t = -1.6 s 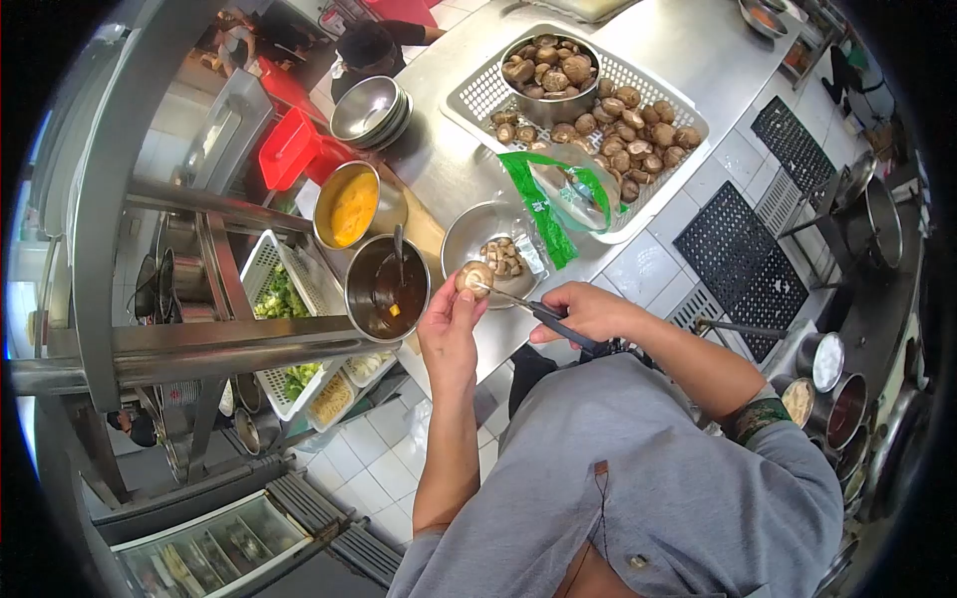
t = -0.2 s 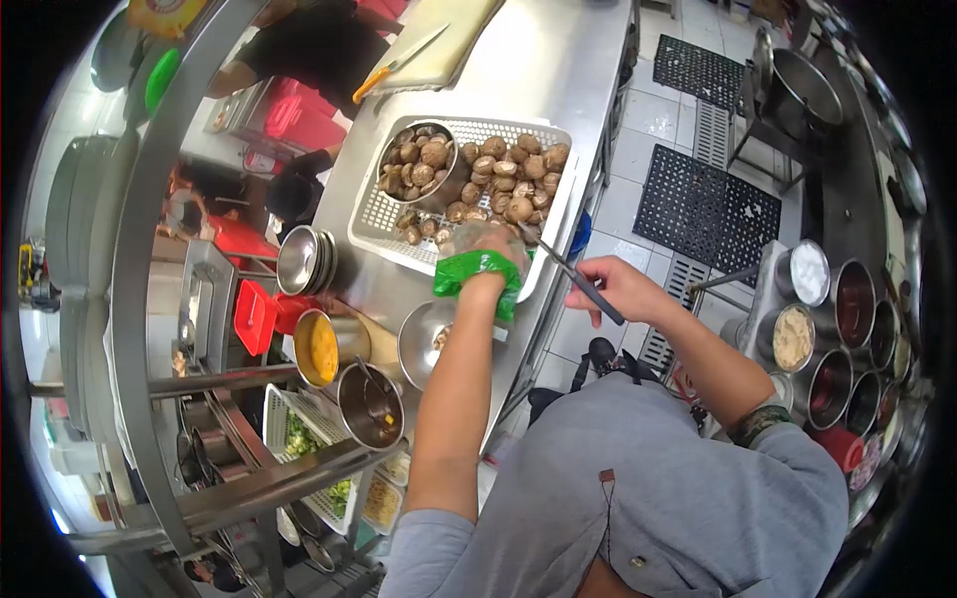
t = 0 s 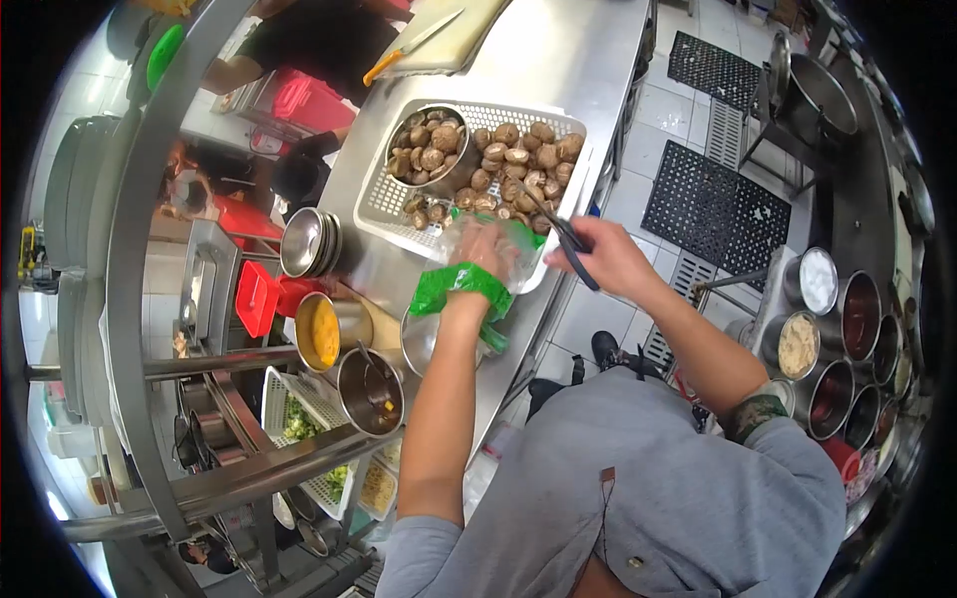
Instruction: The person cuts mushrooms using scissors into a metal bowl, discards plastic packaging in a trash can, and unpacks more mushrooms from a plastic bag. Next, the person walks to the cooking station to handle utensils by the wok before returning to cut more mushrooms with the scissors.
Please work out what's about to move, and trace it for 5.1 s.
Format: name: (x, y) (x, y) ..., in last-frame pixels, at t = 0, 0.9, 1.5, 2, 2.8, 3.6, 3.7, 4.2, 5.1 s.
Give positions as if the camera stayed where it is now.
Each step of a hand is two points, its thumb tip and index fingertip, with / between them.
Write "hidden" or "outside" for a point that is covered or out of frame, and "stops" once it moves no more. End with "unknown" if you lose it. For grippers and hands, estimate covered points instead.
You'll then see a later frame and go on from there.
black-handled scissors: (564, 235) (511, 364) (486, 369) (497, 369) (494, 370) (561, 385) (572, 383) (618, 333) (482, 179)
clear and green plastic wrapper: (478, 272) (519, 260) (519, 260) (519, 260) (519, 260) (519, 260) (519, 260) (491, 236) (478, 287)
brown shiitake mushroom: hidden (419, 368) (433, 375) (426, 370) (424, 367) (421, 321) (427, 241) hidden hidden
left hand: (514, 251)/(504, 230) (410, 378)/(410, 361) (431, 386)/(422, 369) (420, 379)/(416, 364) (417, 377)/(413, 362) (410, 334)/(407, 311) (413, 256)/(410, 237) (507, 215)/(506, 208) (481, 317)/(480, 286)
right hand: (546, 262)/(571, 251) (509, 396)/(521, 361) (494, 394)/(504, 358) (489, 393)/(518, 378) (479, 385)/(511, 385) (557, 410)/(577, 397) (570, 409)/(591, 397) (617, 361)/(624, 359) (477, 197)/(492, 189)

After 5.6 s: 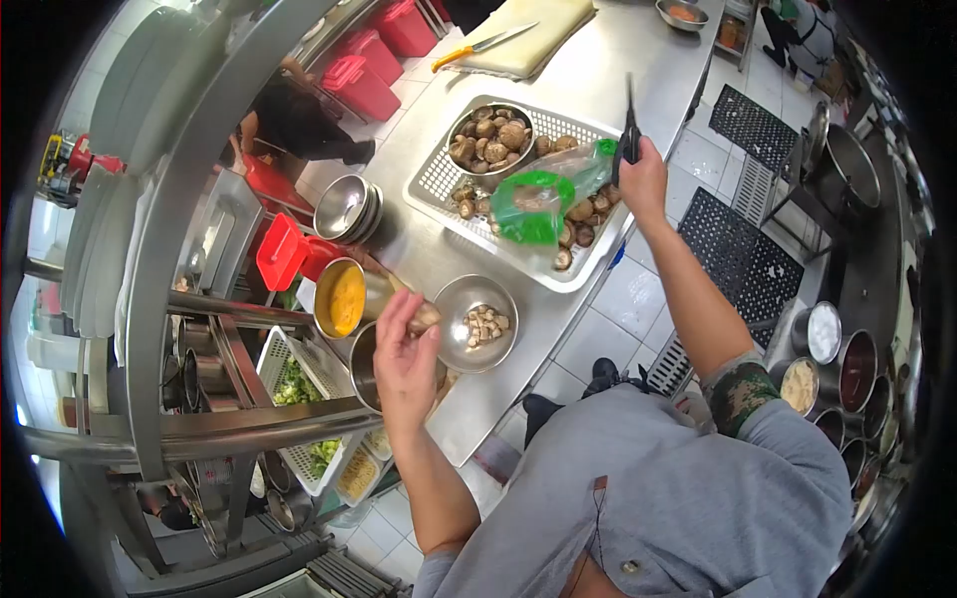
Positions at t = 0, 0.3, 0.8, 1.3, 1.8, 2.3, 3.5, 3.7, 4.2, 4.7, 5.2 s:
black-handled scissors: (628, 135) (588, 295) (523, 360) (509, 363) (524, 361) (517, 358) (555, 143) (519, 353) (462, 568) (489, 511) (515, 484)
clear and green plastic wrapper: (546, 194) (520, 185) (520, 185) (520, 185) (520, 185) (520, 185) (480, 161) (461, 405) outside outside outside
brown shiitake mushroom: (423, 315) (448, 343) (454, 348) (456, 352) (446, 346) (459, 340) hidden hidden hidden hidden hidden
left hand: (436, 330)/(422, 297) (453, 351)/(427, 334) (461, 361)/(433, 343) (460, 366)/(439, 350) (440, 356)/(428, 341) (450, 351)/(443, 336) (501, 362)/(472, 328) (512, 412)/(481, 379) outside outside outside
right hand: (622, 154)/(631, 151) (565, 310)/(583, 293) (529, 392)/(550, 359) (507, 390)/(532, 359) (509, 372)/(533, 379) (511, 385)/(537, 370) (568, 171)/(577, 157) (507, 382)/(507, 362) (477, 580)/(477, 570) (503, 520)/(507, 511) (525, 490)/(529, 487)

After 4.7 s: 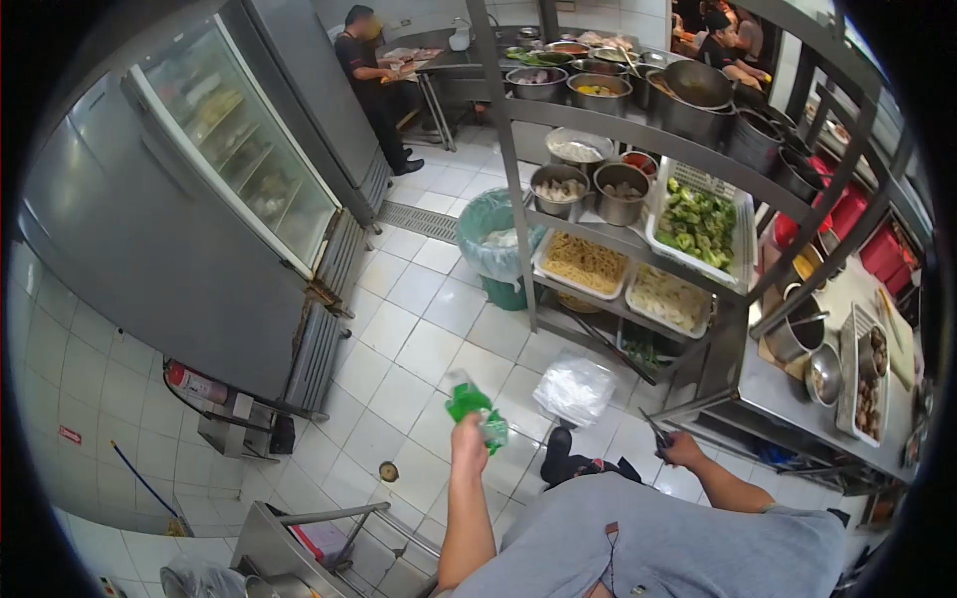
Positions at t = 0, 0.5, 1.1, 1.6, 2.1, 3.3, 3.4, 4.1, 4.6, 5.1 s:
black-handled scissors: (659, 437) (650, 446) (612, 462) (570, 477) (629, 537) (833, 490) (825, 494) (727, 536) (688, 544) (699, 540)
clear and green plastic wrapper: (476, 410) (137, 328) (482, 208) hidden hidden hidden hidden hidden hidden hidden
blue plastic bag: hidden hidden hidden hidden (773, 454) (773, 454) (773, 454) (773, 454) (775, 449) (770, 487)
left hand: (477, 410)/(481, 402) (145, 336)/(133, 337) (479, 240)/(466, 217) (536, 373)/(539, 370) (732, 399)/(746, 383) unknown
right hand: (656, 454)/(666, 453) (649, 458)/(653, 461) (592, 447)/(595, 448) (556, 484)/(558, 485) (634, 518)/(625, 522) (838, 475)/(831, 478) (830, 480)/(823, 481) (727, 530)/(719, 541) (691, 533)/(685, 538) (702, 530)/(694, 538)

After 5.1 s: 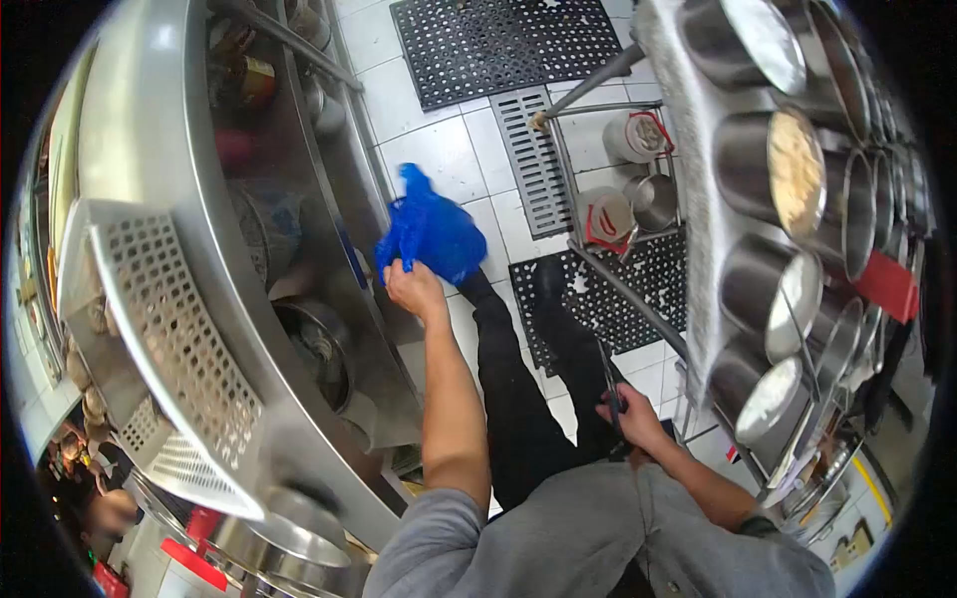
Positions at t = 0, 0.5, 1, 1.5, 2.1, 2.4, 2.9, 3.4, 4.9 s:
black-handled scissors: (612, 392) (612, 456) outside outside (300, 477) (249, 467) (253, 459) stops
blue plastic bag: (431, 235) (523, 491) outside outside outside outside outside outside outside
left hand: (413, 263)/(406, 266) (553, 533)/(548, 543) outside outside outside outside outside outside outside
right hand: (599, 411)/(611, 402) (606, 476)/(610, 429) outside outside (315, 502)/(303, 478) (268, 488)/(267, 474) outside outside outside

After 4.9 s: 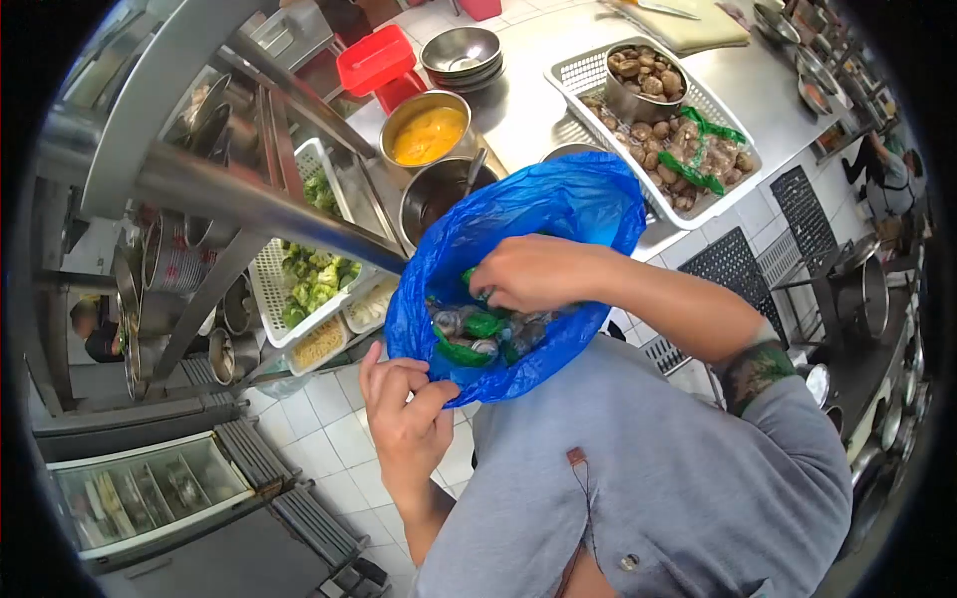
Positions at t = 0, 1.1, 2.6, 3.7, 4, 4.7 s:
blue plastic bag: (508, 284) (547, 304) (523, 302) (526, 301) (538, 309) (553, 312)
clear and green packet of mushrooms: (486, 287) (506, 300) (584, 81) stops
clear and green packet of mushrooms: hidden hidden (588, 223) (693, 99) stops
clear and green packet of mushrooms: hidden hidden (485, 321) (477, 341) (654, 223) (653, 139)
clear and green packet of mushrooms: hidden hidden (571, 309) (581, 314) (583, 315) (550, 331)
left hand: (443, 396)/(451, 392) (452, 405)/(456, 405) (460, 386)/(463, 376) (469, 404)/(476, 396) (461, 396)/(463, 387) (498, 427)/(499, 417)
right hand: (501, 302)/(486, 292) (552, 318)/(546, 270) (637, 270)/(604, 223) (498, 353)/(477, 319) (718, 244)/(727, 182) (560, 346)/(557, 315)

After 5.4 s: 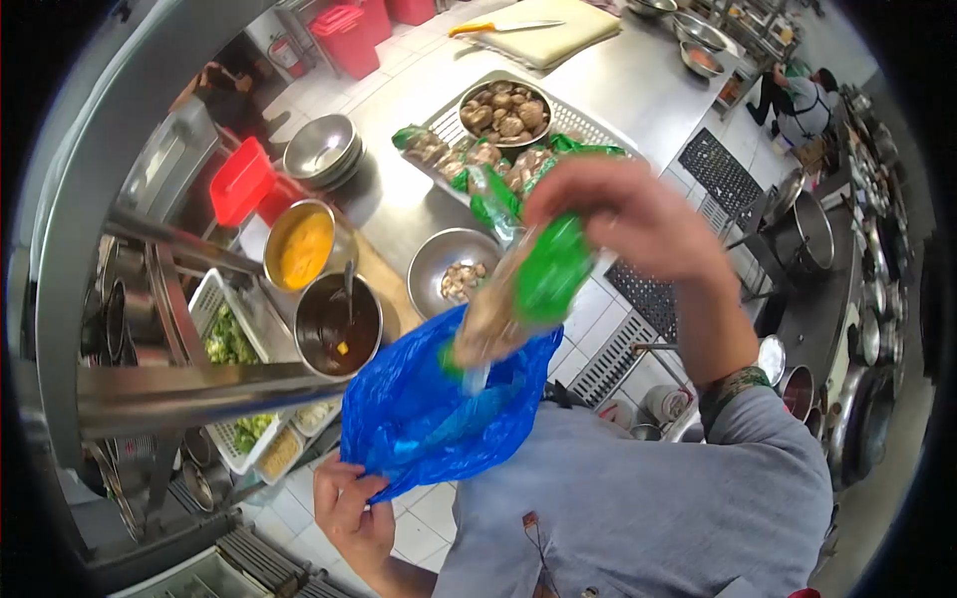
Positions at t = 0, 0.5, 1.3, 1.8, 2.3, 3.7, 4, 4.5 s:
blue plastic bag: (446, 404) (403, 445) outside outside outside (256, 464) (237, 463) hidden
clear and green packet of mushrooms: (516, 296) (570, 156) hidden hidden hidden hidden hidden hidden
left hand: (385, 487)/(381, 482) (358, 560)/(346, 566) outside outside outside/(217, 597) (261, 470)/(262, 462) (239, 470)/(231, 463) (285, 526)/(267, 513)
right hand: (605, 237)/(541, 217) (617, 175)/(596, 126) outside outside (233, 593)/(221, 586) outside (355, 597)/(364, 595) outside

